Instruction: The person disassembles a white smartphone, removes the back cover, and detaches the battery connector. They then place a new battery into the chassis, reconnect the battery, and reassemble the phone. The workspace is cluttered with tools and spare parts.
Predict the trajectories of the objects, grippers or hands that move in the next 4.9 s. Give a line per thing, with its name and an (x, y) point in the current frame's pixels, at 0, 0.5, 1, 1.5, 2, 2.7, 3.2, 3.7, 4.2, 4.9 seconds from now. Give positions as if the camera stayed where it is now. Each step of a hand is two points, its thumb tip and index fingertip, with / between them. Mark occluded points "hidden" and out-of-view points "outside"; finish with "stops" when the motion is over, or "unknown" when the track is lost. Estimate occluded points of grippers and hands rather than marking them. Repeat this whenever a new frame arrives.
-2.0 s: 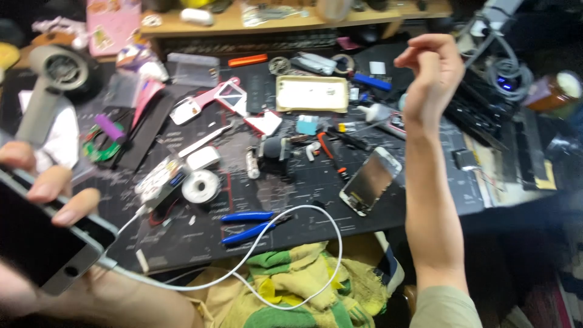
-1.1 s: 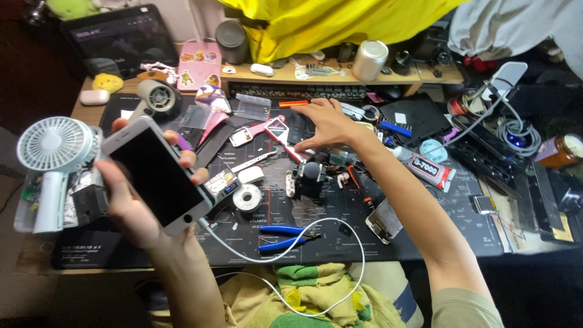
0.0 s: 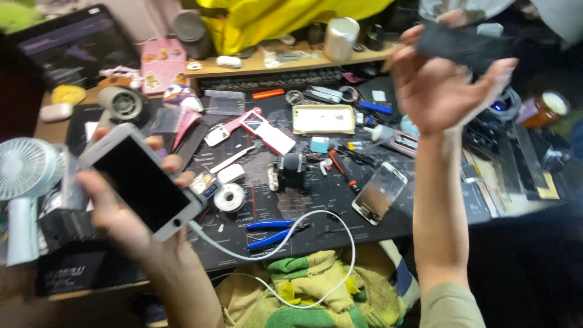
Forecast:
white smartphone: (140, 182) (185, 175) (307, 195) (304, 191) (312, 194) (308, 202) (285, 198) (266, 198) (179, 189) (325, 210)
black phone battery: (463, 47) (497, 93) (422, 169) (418, 176) (414, 183) stops
white charging cable: (296, 228) (296, 228) (296, 228) (296, 228) (296, 228) (296, 228) (296, 228) (272, 324) outside outside
left hand: (84, 178)/(106, 135) (139, 164)/(158, 129) (276, 165)/(320, 162) (275, 164)/(299, 148) (274, 165)/(306, 147) (275, 167)/(303, 162) (256, 165)/(276, 153) (221, 172)/(239, 156) (115, 185)/(139, 152) (284, 172)/(318, 162)
right hand: (512, 64)/(453, 20) (505, 117)/(500, 70) (412, 191)/(428, 151) (356, 236)/(360, 205) (335, 236)/(327, 223) (339, 226)/(332, 211) (309, 237)/(306, 221) (301, 231)/(309, 248) (296, 265)/(291, 235) (357, 247)/(352, 237)

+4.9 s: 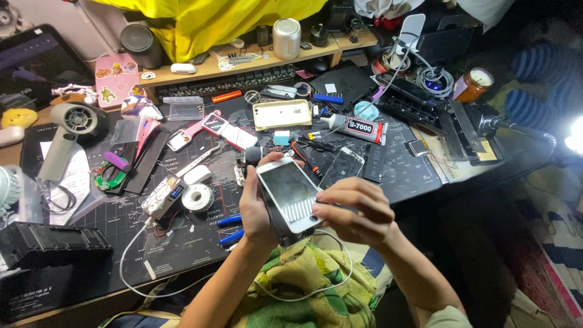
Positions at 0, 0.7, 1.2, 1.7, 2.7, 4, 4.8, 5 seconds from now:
white smartphone: (290, 195) (287, 208) (272, 204) (269, 201) (254, 203) (246, 201) (234, 198) (229, 199)
black phone battery: (374, 163) (374, 163) (374, 163) (374, 163) (390, 176) (240, 216) (233, 208) (229, 207)
left hand: (251, 166)/(282, 154) (255, 167)/(299, 156) (240, 164)/(287, 159) (235, 164)/(276, 156) (216, 170)/(251, 159) (200, 178)/(239, 163) (173, 187)/(209, 162) (168, 186)/(214, 163)
right hand: (318, 220)/(314, 213) (318, 179)/(315, 176) (297, 155)/(292, 153) (280, 138)/(274, 119) (389, 199)/(396, 154) (248, 242)/(231, 194) (255, 243)/(263, 200) (256, 244)/(257, 198)

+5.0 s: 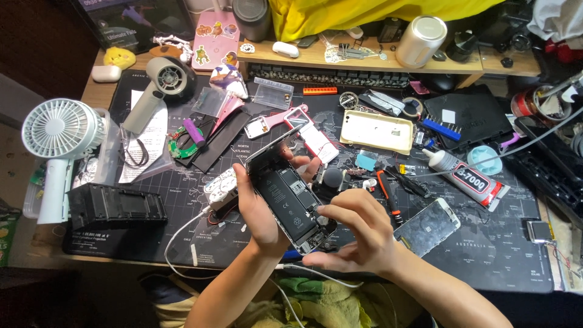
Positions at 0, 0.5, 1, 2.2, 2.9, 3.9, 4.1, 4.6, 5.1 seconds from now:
white smartphone: (290, 199) (290, 203) (290, 204) (307, 224) (305, 232) (263, 197) (282, 200) (302, 205) (303, 214)
black phone battery: (286, 204) (284, 208) (284, 210) (306, 251) hidden hidden hidden hidden hidden
white charging cable: (290, 305) (290, 305) (290, 305) (290, 305) (290, 305) outside outside outside outside
left hand: (234, 163)/(288, 154) (235, 169)/(276, 153) (238, 169)/(276, 156) (265, 177)/(318, 170) (267, 177)/(307, 161) (213, 174)/(251, 143) (238, 173)/(274, 147) (260, 173)/(297, 152) (253, 183)/(302, 157)
right hand: (305, 262)/(321, 211) (306, 268)/(314, 215) (307, 267)/(313, 216) (327, 252)/(318, 241) (328, 286)/(325, 282) (304, 272)/(300, 271) (336, 270)/(326, 256) (327, 270)/(331, 262) (331, 269)/(332, 263)

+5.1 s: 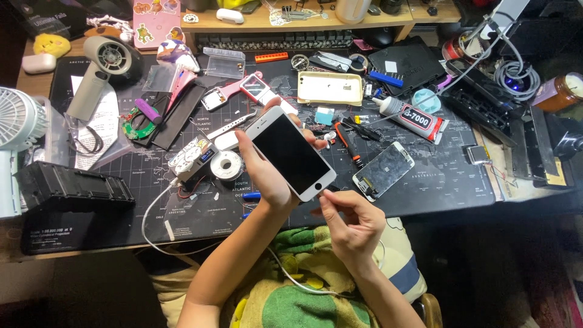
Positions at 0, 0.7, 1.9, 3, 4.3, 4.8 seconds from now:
white smartphone: (289, 154) (303, 156) (301, 159) (301, 159) (300, 160) (285, 159)
left hand: (236, 130)/(279, 100) (255, 122)/(300, 103) (254, 123)/(302, 107) (254, 123)/(303, 106) (252, 124)/(300, 105) (236, 129)/(287, 123)
right hand: (322, 200)/(322, 195) (351, 94)/(345, 102) (323, 107)/(324, 112) (320, 114)/(320, 115) (318, 114)/(318, 115) (424, 59)/(409, 75)

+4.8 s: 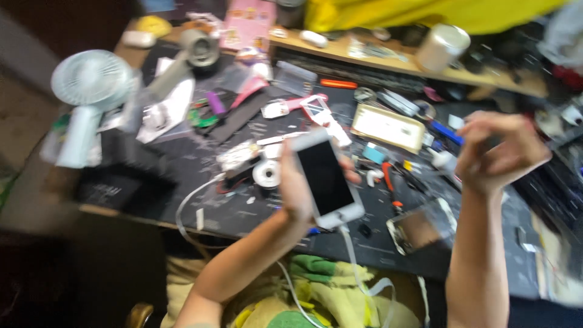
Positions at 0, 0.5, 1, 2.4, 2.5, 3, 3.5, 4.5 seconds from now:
white smartphone: (325, 179) (318, 168) (316, 165) (321, 179) (322, 181) (213, 138) (204, 140) (327, 180)
white charging cable: (296, 301) (296, 301) (296, 301) (304, 299) (304, 300) (305, 300) (307, 310) (307, 310)
left hand: (288, 140)/(336, 146) (280, 130)/(324, 116) (274, 128)/(321, 112) (273, 145)/(322, 124) (272, 144)/(323, 124) (145, 123)/(186, 83) (130, 128)/(176, 80) (289, 131)/(328, 129)
right hand: (489, 120)/(469, 131) outside outside/(559, 53) (350, 228)/(360, 240) (347, 231)/(357, 242) (316, 253)/(324, 254) (297, 237)/(293, 212) (344, 210)/(355, 179)

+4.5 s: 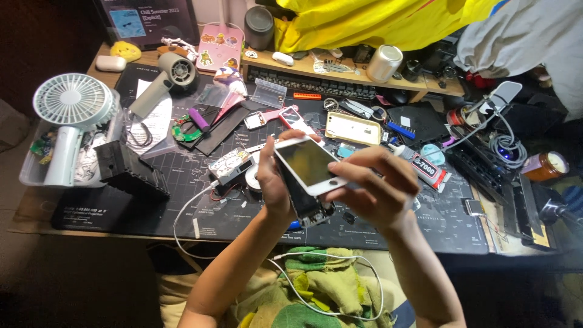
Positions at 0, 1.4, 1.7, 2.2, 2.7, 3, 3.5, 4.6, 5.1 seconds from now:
white smartphone: (307, 178) (334, 201) (332, 194) (292, 172) (282, 173) (288, 173) (294, 169) (290, 169) (276, 157)
black phone battery: (303, 200) (324, 213) (322, 211) (287, 183) (293, 191) hidden hidden (304, 186) (283, 176)
left hand: (268, 139)/(302, 134) (314, 145)/(363, 160) (303, 148)/(345, 158) (236, 158)/(273, 130) (224, 182)/(259, 139) (228, 195)/(264, 144) (233, 200)/(263, 144) (229, 182)/(261, 137) (238, 141)/(268, 119)
right hand: (327, 197)/(333, 171) (363, 184)/(361, 156) (354, 161)/(353, 131) (314, 222)/(339, 182) (293, 214)/(316, 176) (297, 214)/(311, 174) (295, 205)/(289, 174) (315, 203)/(329, 178) (430, 163)/(431, 158)

